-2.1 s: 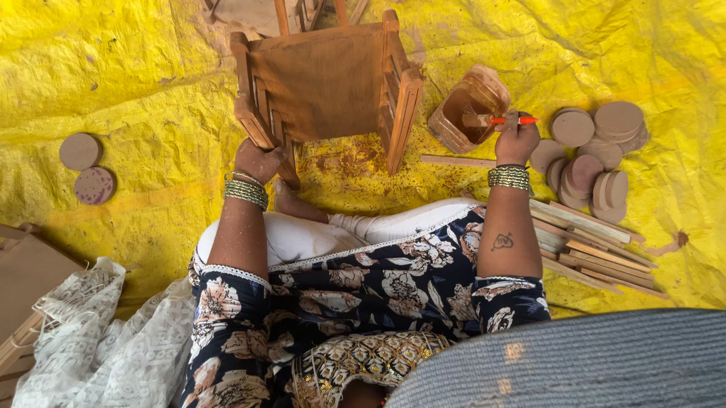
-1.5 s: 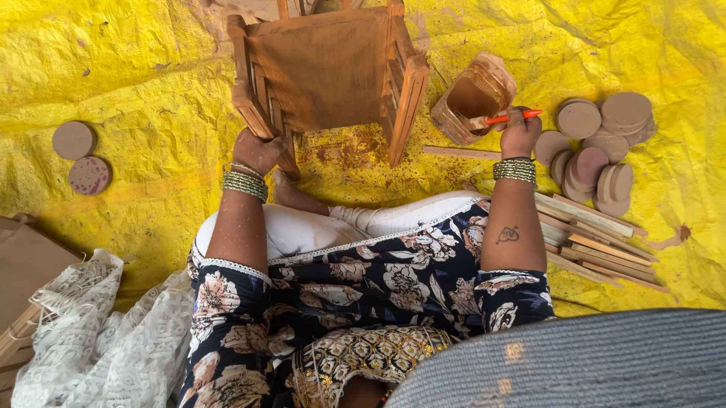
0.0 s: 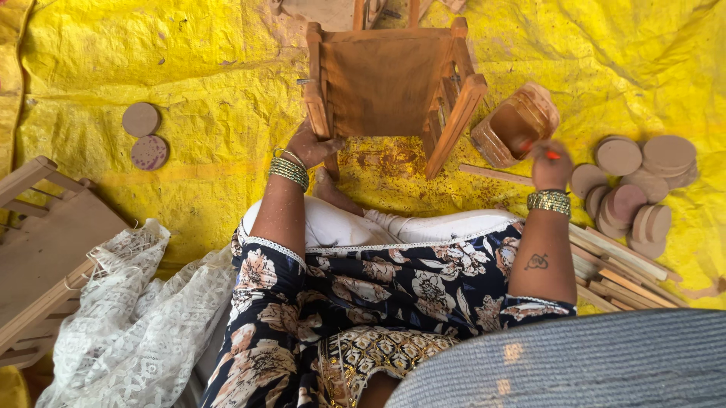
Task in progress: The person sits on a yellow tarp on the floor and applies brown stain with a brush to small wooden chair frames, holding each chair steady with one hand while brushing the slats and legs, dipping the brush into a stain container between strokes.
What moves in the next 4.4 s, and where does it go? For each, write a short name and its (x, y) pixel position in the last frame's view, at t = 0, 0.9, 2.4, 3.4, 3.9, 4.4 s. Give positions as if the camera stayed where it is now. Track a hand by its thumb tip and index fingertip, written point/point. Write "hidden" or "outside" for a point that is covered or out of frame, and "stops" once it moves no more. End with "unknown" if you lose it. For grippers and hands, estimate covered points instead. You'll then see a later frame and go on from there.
orange-handled paintbrush: (538, 151) (416, 150) (376, 141) (345, 156) (335, 168) (331, 177)
left hand: (344, 143)/(339, 119) (290, 99)/(323, 101) (297, 92)/(323, 92) (303, 93)/(323, 108) (298, 99)/(320, 102) (301, 103)/(320, 110)
right hand: (537, 140)/(533, 138) (455, 169)/(450, 163) (412, 146)/(397, 148) (367, 173)/(363, 164) (347, 188)/(345, 181) (345, 190)/(344, 186)

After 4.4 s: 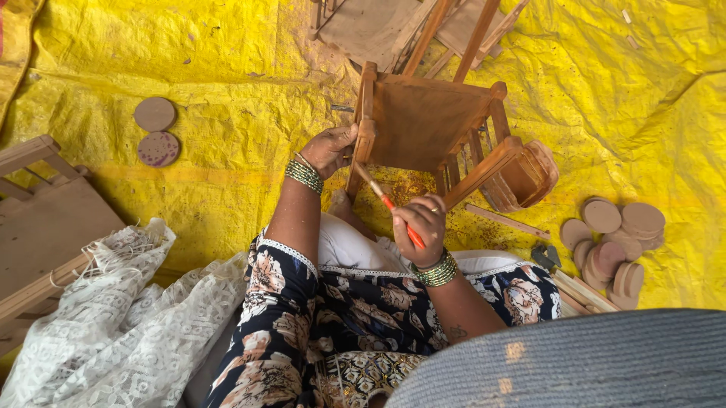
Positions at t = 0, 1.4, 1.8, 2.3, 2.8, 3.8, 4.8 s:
small stained wooden chair: (425, 122) (427, 124) (422, 124) (408, 137) (403, 137) (410, 124) (390, 111)
orange-handled paintbrush: (387, 201) (405, 176) (423, 159) (380, 103) (366, 84) (402, 56) (320, 66)
left hand: (354, 127)/(366, 135) (356, 131)/(362, 137) (355, 131)/(363, 136) (354, 127)/(364, 133) (353, 128)/(363, 131) (354, 123)/(365, 128) (395, 171)/(343, 141)
right hand: (400, 215)/(399, 211) (414, 198)/(409, 195) (445, 157)/(441, 165) (382, 65)/(398, 88) (357, 42)/(378, 61) (399, 21)/(411, 42) (302, 46)/(331, 51)

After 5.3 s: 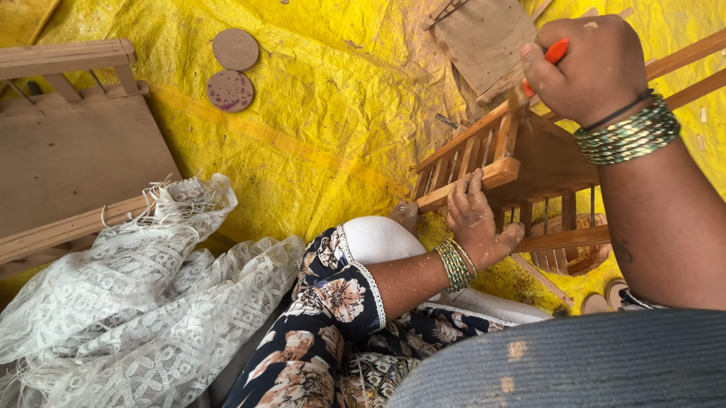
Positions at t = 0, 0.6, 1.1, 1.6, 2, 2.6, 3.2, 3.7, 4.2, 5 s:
small stained wooden chair: (544, 161) (548, 159) (548, 163) (539, 166) (536, 167) (555, 163) (542, 171) (562, 178) (555, 179) (554, 177)
orange-handled paintbrush: (533, 82) (528, 93) (534, 89) (506, 82) (507, 68) (553, 102) (555, 141) (684, 281) (616, 268) (616, 265)
left hand: (518, 226)/(476, 172) (518, 227)/(477, 169) (517, 226)/(477, 169) (516, 226)/(477, 169) (515, 225)/(478, 168) (515, 226)/(477, 169) (512, 223)/(479, 168) (478, 164)/(481, 167) (490, 143)/(480, 149) (507, 120)/(504, 130)
right hand: (525, 53)/(546, 71) (525, 59)/(549, 76) (526, 73)/(549, 84) (511, 64)/(527, 75) (504, 49)/(524, 56) (550, 70)/(557, 83) (591, 116)/(594, 144) (643, 281)/(659, 286) (582, 257)/(607, 265) (568, 250)/(594, 267)

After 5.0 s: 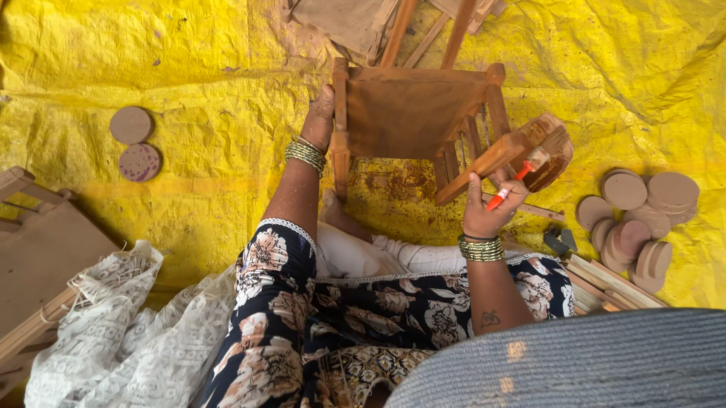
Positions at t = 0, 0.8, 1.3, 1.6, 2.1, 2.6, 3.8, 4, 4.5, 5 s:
small stained wooden chair: (414, 113) (421, 94) (403, 103) (426, 109) (424, 112) (375, 128) (333, 107) (315, 107) (317, 106) (321, 109)
orange-handled paintbrush: (522, 173) (548, 90) (496, 52) (537, 95) (512, 176) (487, 173) (569, 168) (559, 166) (566, 169) (560, 173)
left hand: (328, 83)/(353, 90) (356, 143)/(347, 137) (365, 160)/(357, 145) (384, 148)/(377, 117) (382, 97)/(392, 78) (327, 129)/(344, 133) (238, 90)/(262, 106) (199, 104)/(233, 111) (203, 100)/(234, 105) (213, 101)/(241, 103)
right hand: (472, 178)/(501, 184) (502, 104)/(535, 103) (468, 67)/(488, 68) (511, 106)/(522, 105) (479, 199)/(497, 196) (457, 207)/(468, 199) (581, 156)/(573, 161) (560, 154)/(560, 159) (593, 158)/(583, 162) (587, 161)/(582, 166)

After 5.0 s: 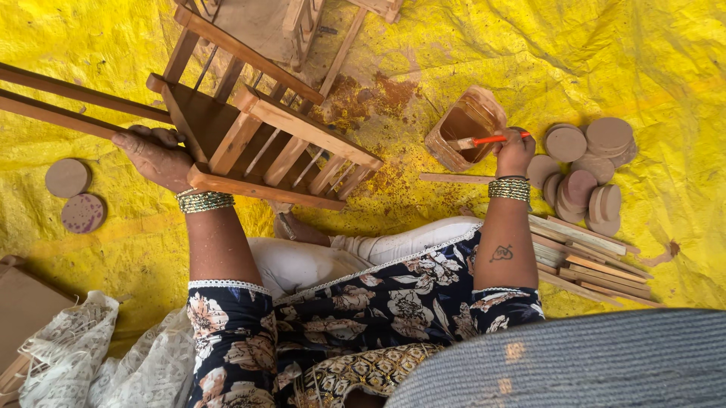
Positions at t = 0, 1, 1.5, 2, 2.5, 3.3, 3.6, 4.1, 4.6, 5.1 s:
small stained wooden chair: (233, 125) (237, 122) (238, 111) (257, 115) (274, 124) (268, 116) (264, 116) (257, 117) (238, 116) (238, 116)
orange-handled paintbrush: (485, 141) (485, 140) (483, 140) (499, 102) (474, 131) (418, 150) (374, 140) (374, 156) (379, 146) (382, 147)
left hand: (111, 139)/(146, 134) (139, 135)/(162, 132) (159, 116)/(160, 98) (204, 120)/(207, 113) (237, 121)/(228, 109) (227, 112)/(221, 100) (210, 113)/(211, 105) (199, 120)/(196, 104) (167, 124)/(172, 113) (166, 122)/(166, 105)
right hand: (507, 124)/(503, 129) (514, 124)/(498, 131) (502, 116)/(489, 134) (551, 120)/(519, 111) (511, 136)/(491, 139) (434, 153)/(423, 148) (392, 157)/(384, 150) (389, 161)/(379, 158) (394, 155)/(386, 149) (398, 147)/(387, 148)

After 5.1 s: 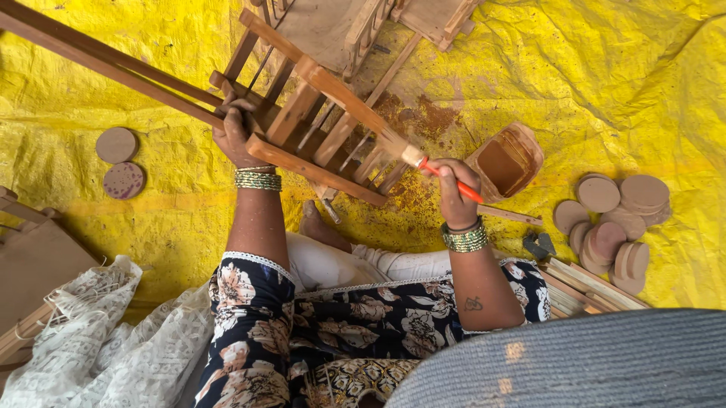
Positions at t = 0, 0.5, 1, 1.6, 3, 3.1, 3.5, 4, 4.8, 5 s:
small stained wooden chair: (295, 113) (292, 115) (291, 113) (291, 110) (305, 108) (305, 109) (319, 108) (337, 99) (332, 103) (330, 102)
orange-handled paintbrush: (429, 165) (444, 161) (448, 159) (482, 164) (414, 165) (421, 163) (404, 162) (449, 148) (434, 155) (425, 164)
left hand: (230, 109)/(233, 93) (227, 111)/(234, 97) (227, 113)/(229, 96) (227, 111)/(231, 101) (251, 106)/(261, 108) (248, 105)/(260, 107) (290, 110)/(288, 99) (306, 91)/(308, 92) (301, 96)/(303, 95) (297, 95)/(298, 94)
right hand: (445, 168)/(433, 167) (461, 158)/(449, 155) (463, 151)/(452, 153) (481, 150)/(472, 156) (408, 173)/(410, 165) (414, 177)/(417, 170) (400, 174)/(403, 164) (442, 161)/(444, 155) (429, 161)/(431, 154) (425, 167)/(426, 164)

